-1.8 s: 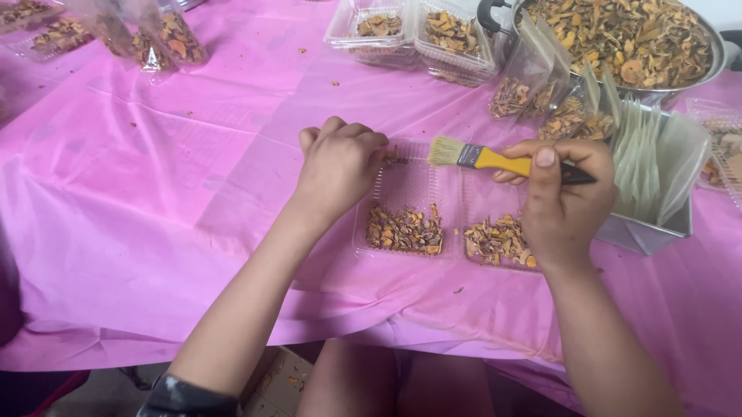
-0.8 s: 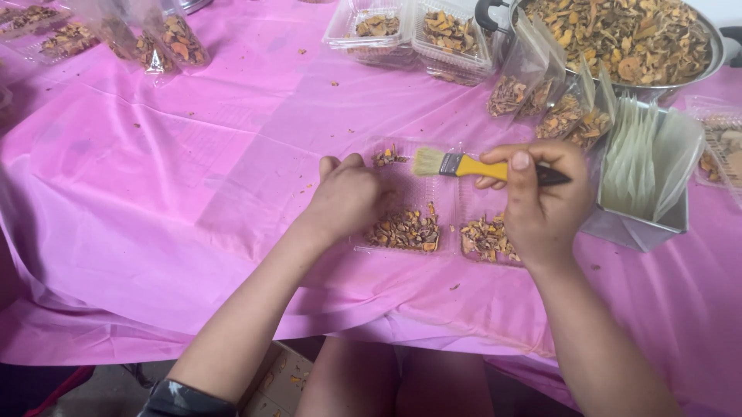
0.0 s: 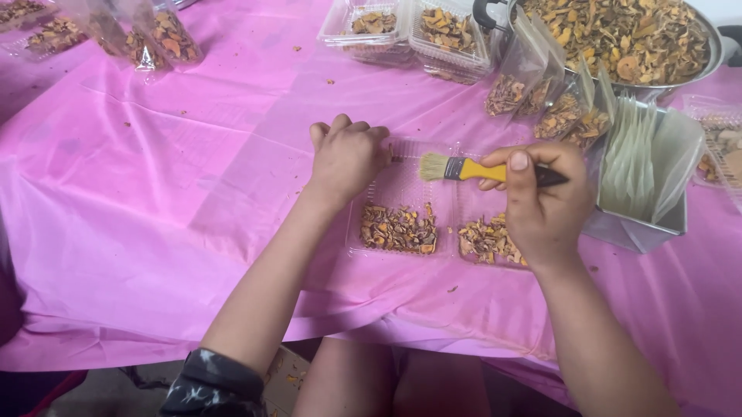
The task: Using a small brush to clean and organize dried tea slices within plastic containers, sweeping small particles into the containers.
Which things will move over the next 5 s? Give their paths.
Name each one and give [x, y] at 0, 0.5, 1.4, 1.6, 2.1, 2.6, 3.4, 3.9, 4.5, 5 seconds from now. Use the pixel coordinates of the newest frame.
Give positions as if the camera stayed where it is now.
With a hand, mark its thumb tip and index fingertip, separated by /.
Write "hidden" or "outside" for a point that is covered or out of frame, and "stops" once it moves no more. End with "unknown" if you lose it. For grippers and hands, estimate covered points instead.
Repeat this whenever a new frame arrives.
small orange dried tea slice: hidden hidden [389, 195] [394, 188] [386, 153] hidden hidden hidden hidden hidden
small orange dried tea slice: hidden hidden hidden hidden hidden hidden hidden [410, 192] [392, 169] hidden
left hand: [382, 152]/[383, 140] [365, 206]/[364, 206] [390, 197]/[392, 194] [397, 192]/[400, 188] [393, 157]/[403, 154] [381, 162]/[384, 159] [420, 227]/[412, 219] [406, 197]/[408, 196] [392, 179]/[392, 184] [382, 156]/[378, 152]
right hand: [522, 155]/[514, 166] [518, 157]/[514, 168] [523, 160]/[517, 169] [525, 161]/[519, 171] [534, 185]/[527, 184] [528, 157]/[525, 159] [513, 157]/[509, 168] [513, 169]/[505, 178] [528, 175]/[513, 181] [517, 150]/[502, 165]

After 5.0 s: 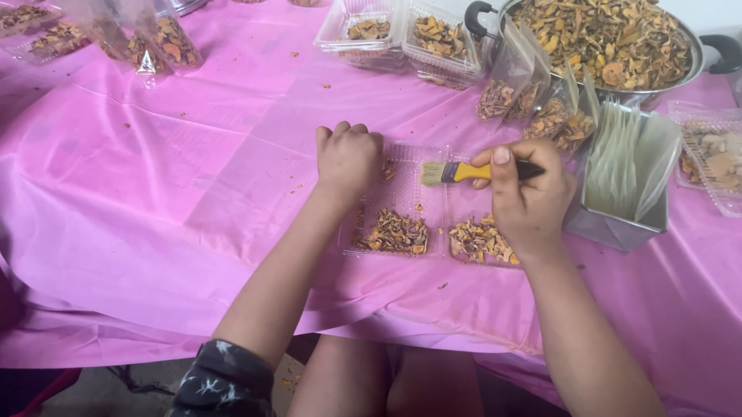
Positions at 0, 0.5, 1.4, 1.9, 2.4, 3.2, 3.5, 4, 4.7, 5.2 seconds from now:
small paintbrush with yellow and black handle: [475, 171] [469, 173] [490, 181] [478, 165] [475, 186] [464, 233] [470, 226] [488, 228] [493, 236] [464, 243]
small orange dried tea slice: hidden hidden hidden hidden hidden [393, 181] [391, 161] hidden hidden hidden
left hand: [376, 155]/[373, 152] [390, 215]/[381, 209] [380, 152]/[383, 149] [375, 211]/[373, 202] [381, 237]/[374, 234] [391, 187]/[393, 177] [382, 166]/[389, 157] [367, 238]/[373, 224] [361, 235]/[361, 237] [386, 199]/[379, 211]
right hand: [501, 145]/[489, 161] [493, 148]/[484, 162] [542, 163]/[523, 174] [514, 140]/[506, 151] [513, 173]/[506, 176] [500, 234]/[488, 227] [511, 230]/[478, 227] [538, 232]/[534, 231] [549, 238]/[542, 241] [525, 270]/[525, 264]

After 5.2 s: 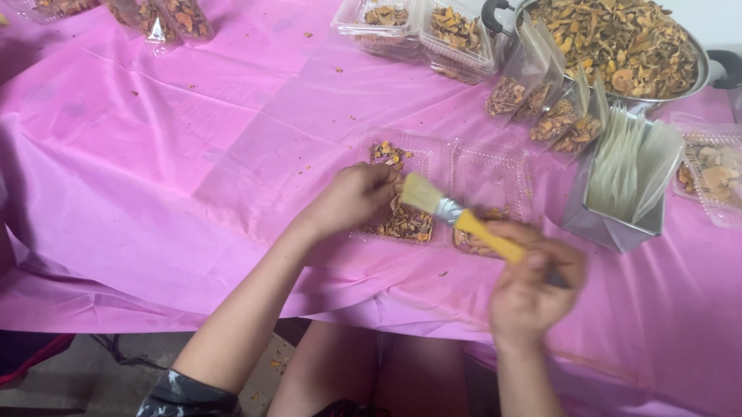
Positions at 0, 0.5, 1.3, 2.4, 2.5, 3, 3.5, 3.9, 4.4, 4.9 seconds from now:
small paintbrush with yellow and black handle: [480, 229] [484, 223] [525, 253] [459, 234] [462, 248] [565, 273] [547, 267] [492, 240] [486, 250] [562, 266]
small orange dried tea slice: [399, 183] [402, 166] hidden hidden hidden hidden hidden hidden hidden hidden
left hand: [401, 185]/[392, 196] [402, 167]/[404, 176] [399, 198]/[389, 202] [406, 174]/[412, 179] [414, 165]/[416, 170] [402, 198]/[395, 197] [408, 210]/[410, 215] [410, 181]/[413, 185] [412, 157]/[424, 158] [420, 229]/[421, 222]
right hand: [539, 257]/[537, 253] [532, 242]/[508, 232] [586, 270]/[584, 268] [484, 255]/[478, 243] [491, 259]/[483, 253] [646, 307]/[632, 304] [618, 294]/[614, 289] [542, 279]/[542, 273] [529, 271]/[533, 266] [633, 303]/[628, 302]

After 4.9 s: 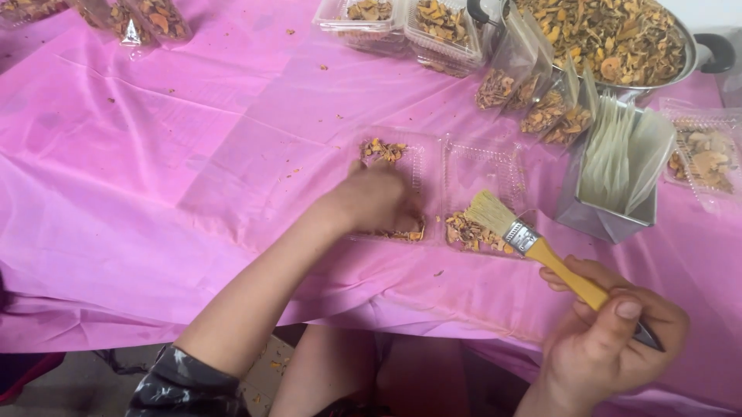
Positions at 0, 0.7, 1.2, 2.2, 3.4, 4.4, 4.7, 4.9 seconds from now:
small paintbrush with yellow and black handle: [554, 264] [521, 261] [495, 252] [533, 272] [539, 274] [465, 240] [528, 253] [557, 269]
small pale dried tea slice: hidden [416, 205] [407, 191] hidden hidden hidden hidden hidden
left hand: [411, 228]/[412, 221] [402, 202]/[386, 207] [392, 191]/[404, 195] [372, 212]/[371, 209] [382, 165]/[390, 169] [400, 182]/[414, 181] [403, 152]/[401, 159] [422, 224]/[408, 211]
right hand: [627, 302]/[621, 298] [583, 312]/[588, 297] [552, 280]/[551, 273] [601, 301]/[597, 296] [605, 309]/[600, 303] [499, 277]/[504, 267] [585, 285]/[586, 277] [630, 305]/[623, 301]

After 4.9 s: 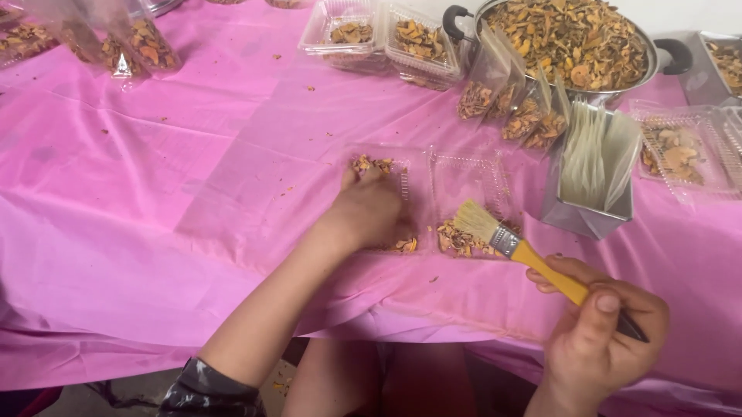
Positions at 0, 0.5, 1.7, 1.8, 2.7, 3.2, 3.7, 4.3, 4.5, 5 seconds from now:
small paintbrush with yellow and black handle: [538, 264] [493, 257] [508, 269] [494, 268] [451, 260] [448, 262] [491, 271] [448, 263] [438, 269] [522, 270]
left hand: [411, 231]/[397, 219] [384, 223]/[390, 225] [360, 174]/[358, 177] [353, 212]/[360, 208] [362, 226]/[366, 234] [370, 169]/[378, 167] [364, 250]/[372, 243] [367, 217]/[361, 226] [364, 209]/[370, 215] [413, 248]/[398, 234]
right hand: [605, 292]/[601, 290] [548, 284]/[548, 279] [561, 291]/[561, 287] [547, 293]/[544, 289] [493, 292]/[491, 286] [485, 282]/[488, 275] [547, 295]/[539, 293] [491, 284]/[489, 280] [469, 281]/[467, 276] [578, 298]/[578, 293]

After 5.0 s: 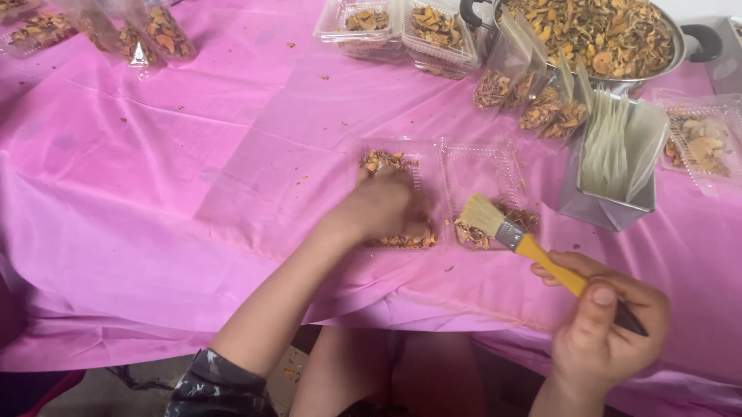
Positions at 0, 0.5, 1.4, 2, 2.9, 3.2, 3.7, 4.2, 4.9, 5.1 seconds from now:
small paintbrush with yellow and black handle: [541, 258] [521, 255] [543, 265] [530, 262] [495, 258] [537, 264] [538, 256] [510, 248] [527, 251] [482, 248]
left hand: [428, 237]/[412, 223] [410, 212]/[411, 219] [425, 244]/[420, 234] [420, 219]/[420, 220] [413, 204]/[428, 196] [380, 184]/[395, 163] [415, 222]/[401, 229] [401, 171]/[415, 166] [374, 231]/[380, 231] [408, 210]/[408, 213]
right hand: [600, 286]/[599, 282] [579, 282]/[576, 275] [605, 296]/[600, 291] [587, 290]/[584, 285] [543, 281]/[538, 272] [596, 302]/[591, 294] [600, 287]/[595, 284] [566, 287]/[566, 276] [584, 274]/[580, 274] [528, 286]/[531, 275]

